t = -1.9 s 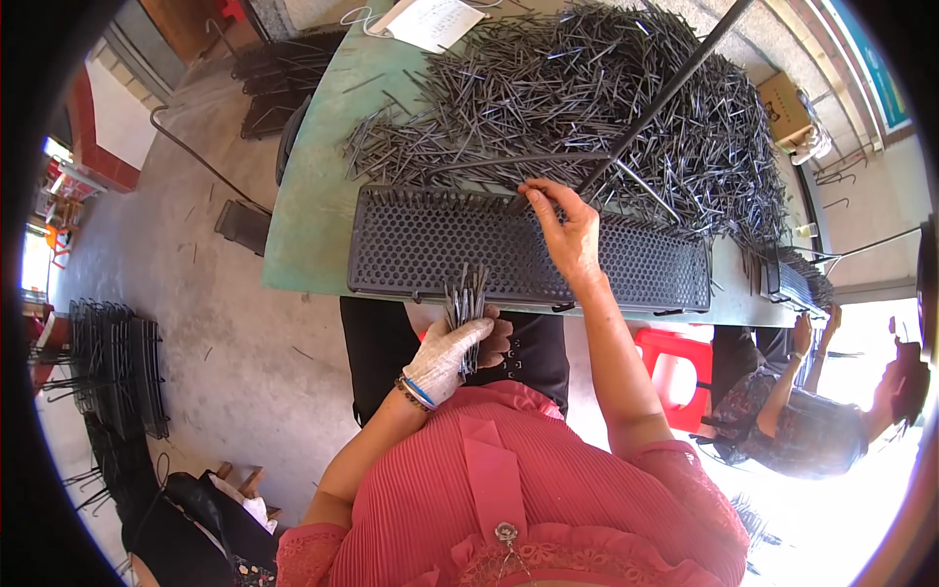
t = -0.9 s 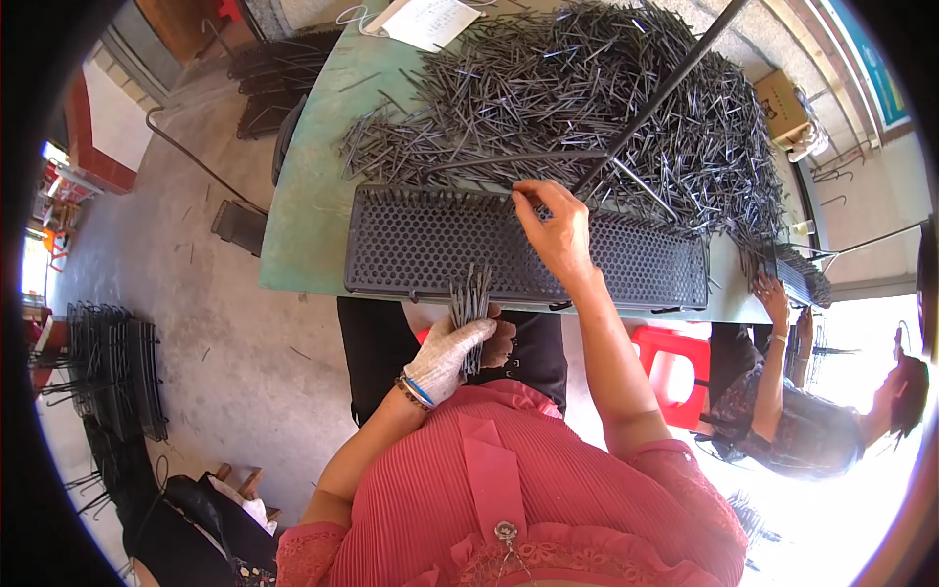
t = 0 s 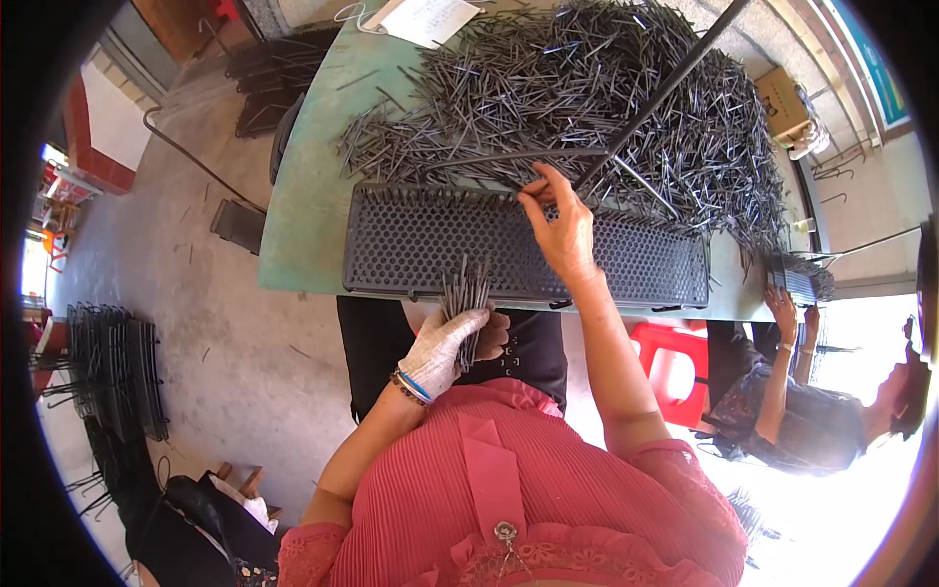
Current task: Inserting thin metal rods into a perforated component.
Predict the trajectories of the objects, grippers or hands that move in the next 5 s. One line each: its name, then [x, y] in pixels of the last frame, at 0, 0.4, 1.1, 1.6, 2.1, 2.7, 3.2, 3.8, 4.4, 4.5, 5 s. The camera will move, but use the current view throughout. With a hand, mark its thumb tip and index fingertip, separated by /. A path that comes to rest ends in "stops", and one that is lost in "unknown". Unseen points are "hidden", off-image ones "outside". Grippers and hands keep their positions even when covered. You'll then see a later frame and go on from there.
bundle of thin metal rods: [467, 304] [466, 303] [423, 298] [421, 305] [424, 305] [425, 303] [423, 304] [408, 292] [425, 305] stops
few thin metal rods: hidden hidden [450, 258] [365, 181] hidden hidden hidden hidden hidden hidden hidden
left hand: [480, 311]/[491, 306] [483, 313]/[493, 308] [447, 309]/[455, 298] [437, 314]/[450, 306] [439, 313]/[452, 306] [442, 314]/[453, 307] [437, 311]/[452, 306] [423, 297]/[436, 285] [439, 311]/[452, 303] stops
right hand: [525, 198]/[537, 167] [530, 200]/[532, 182] [457, 210]/[446, 215] [369, 161]/[363, 157] [368, 189]/[366, 177] [363, 192]/[359, 179] [358, 194]/[355, 182] [406, 245]/[410, 247] [396, 165]/[397, 158] [394, 166]/[395, 159] [381, 193]/[379, 173]

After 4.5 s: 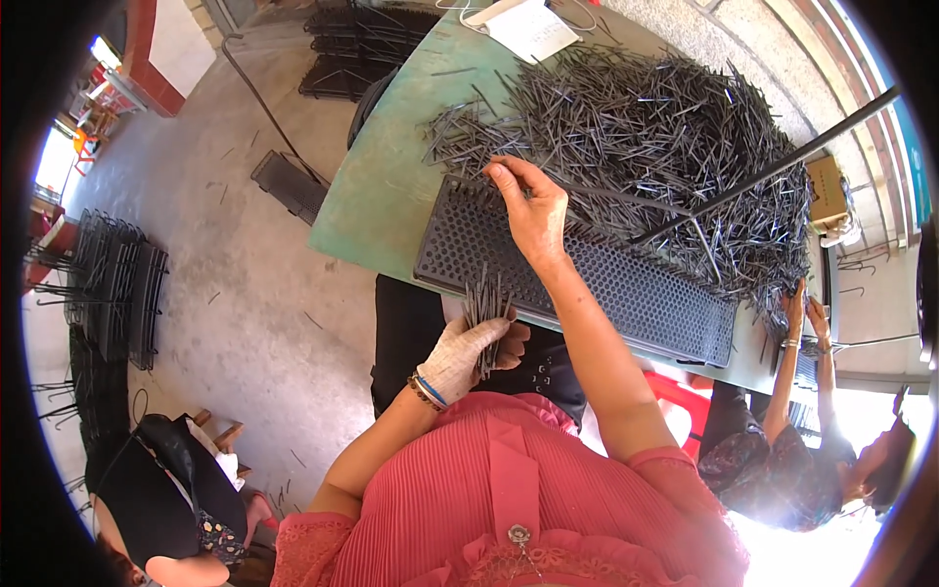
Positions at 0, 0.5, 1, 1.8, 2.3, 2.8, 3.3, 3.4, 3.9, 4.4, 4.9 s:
few thin metal rods: hidden hidden hidden hidden [505, 294] [517, 279] [505, 199] [505, 199] [502, 197] hidden hidden
left hand: [503, 319]/[514, 315] [503, 319]/[514, 318] [507, 323]/[519, 321] [497, 308]/[513, 302] [497, 303]/[508, 301] [491, 297]/[499, 303] [506, 322]/[511, 312] [505, 321]/[511, 312] [506, 321]/[512, 317] [508, 323]/[516, 317] [504, 313]/[515, 301]
right hand: [496, 169]/[495, 162] [475, 190]/[477, 171] [472, 196]/[476, 183] [495, 266]/[493, 267] [499, 257]/[497, 264] [523, 239]/[515, 240] [515, 179]/[518, 170] [514, 179]/[517, 169] [502, 188]/[507, 175] [495, 201]/[492, 186] [497, 275]/[496, 276]

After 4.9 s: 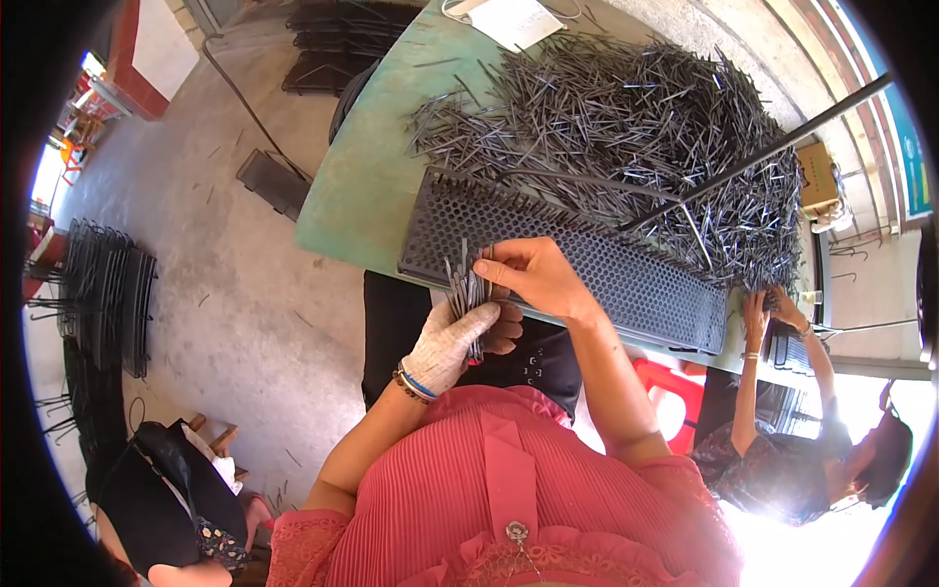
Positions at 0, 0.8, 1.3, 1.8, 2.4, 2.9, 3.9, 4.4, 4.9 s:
bundle of thin metal rods: [468, 293] [477, 303] [477, 304] [479, 304] [482, 304] [477, 300] [480, 303] stops
few thin metal rods: hidden hidden hidden hidden hidden [508, 277] [536, 189] [532, 193] hidden
right hand: [482, 266]/[481, 267] [514, 182]/[523, 171] [499, 195]/[509, 181] [502, 198]/[506, 175] [514, 206]/[515, 185] [517, 250]/[512, 246] [543, 183]/[551, 173] [530, 191]/[536, 178] [526, 200]/[527, 183]

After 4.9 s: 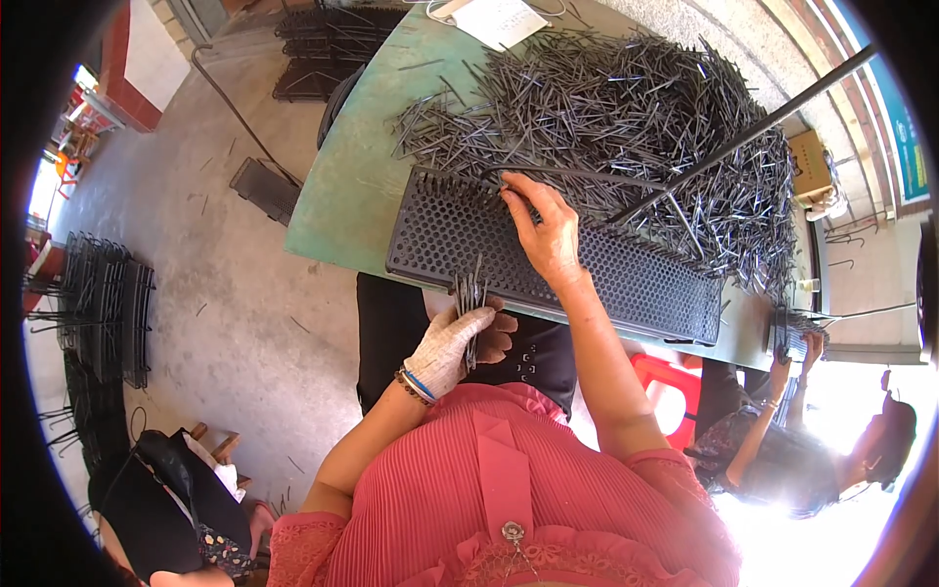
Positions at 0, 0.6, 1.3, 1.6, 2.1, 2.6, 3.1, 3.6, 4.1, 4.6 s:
few thin metal rods: hidden hidden hidden hidden hidden hidden [540, 231] [548, 208] stops
right hand: [509, 195]/[510, 178] [509, 197]/[509, 182] [496, 279]/[494, 277] [536, 232]/[528, 230] [532, 197]/[534, 185] [502, 287]/[505, 278] [559, 209]/[558, 200] [551, 199]/[552, 188] stops

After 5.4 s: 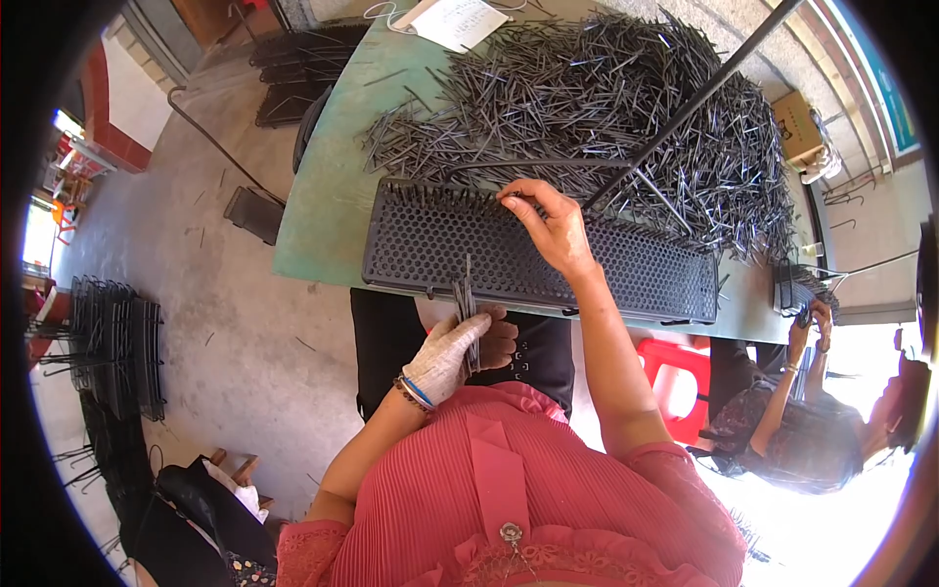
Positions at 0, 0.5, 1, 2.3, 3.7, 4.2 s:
bundle of thin metal rods: [468, 310] [466, 310] [469, 313] [476, 312] [490, 312] [493, 308]
left hand: [483, 316]/[499, 314] [482, 312]/[498, 310] [483, 310]/[499, 308] [492, 316]/[502, 310] [508, 319]/[514, 323] [506, 303]/[519, 304]
right hand: [509, 199]/[509, 189] [521, 195]/[521, 187] [506, 204]/[510, 188] [507, 208]/[499, 190] [520, 268]/[511, 274] [545, 205]/[545, 196]

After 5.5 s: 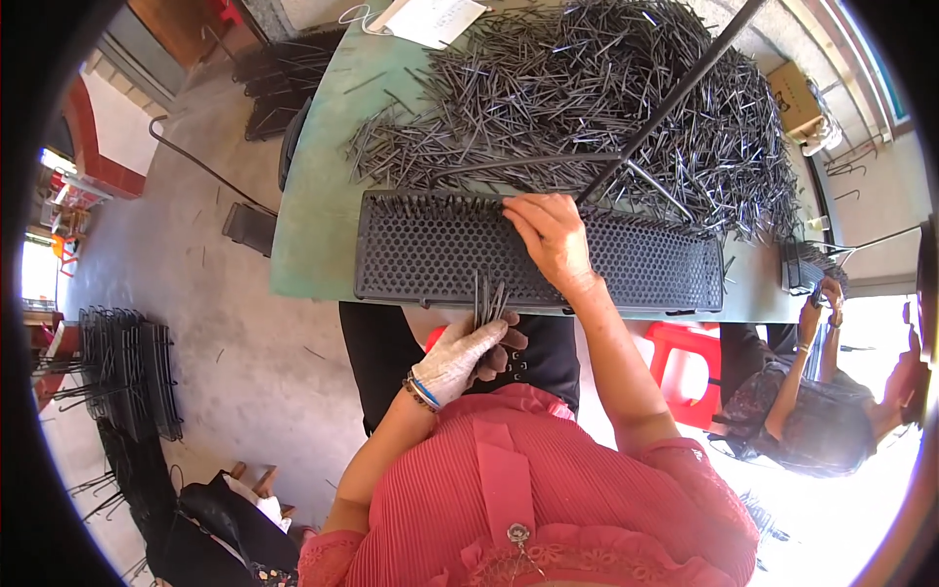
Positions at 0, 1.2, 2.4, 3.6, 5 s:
bundle of thin metal rods: [487, 313] [485, 300] [507, 307] [502, 309] [512, 302]
few thin metal rods: hidden [545, 254] [544, 198] [538, 201] hidden
left hand: [499, 320]/[512, 323] [504, 309]/[517, 311] [512, 317]/[525, 319] [508, 317]/[522, 318] [522, 314]/[533, 309]
right hand: [513, 213]/[516, 196] [566, 222]/[558, 212] [545, 198]/[545, 184] [540, 203]/[541, 188] [558, 245]/[547, 245]

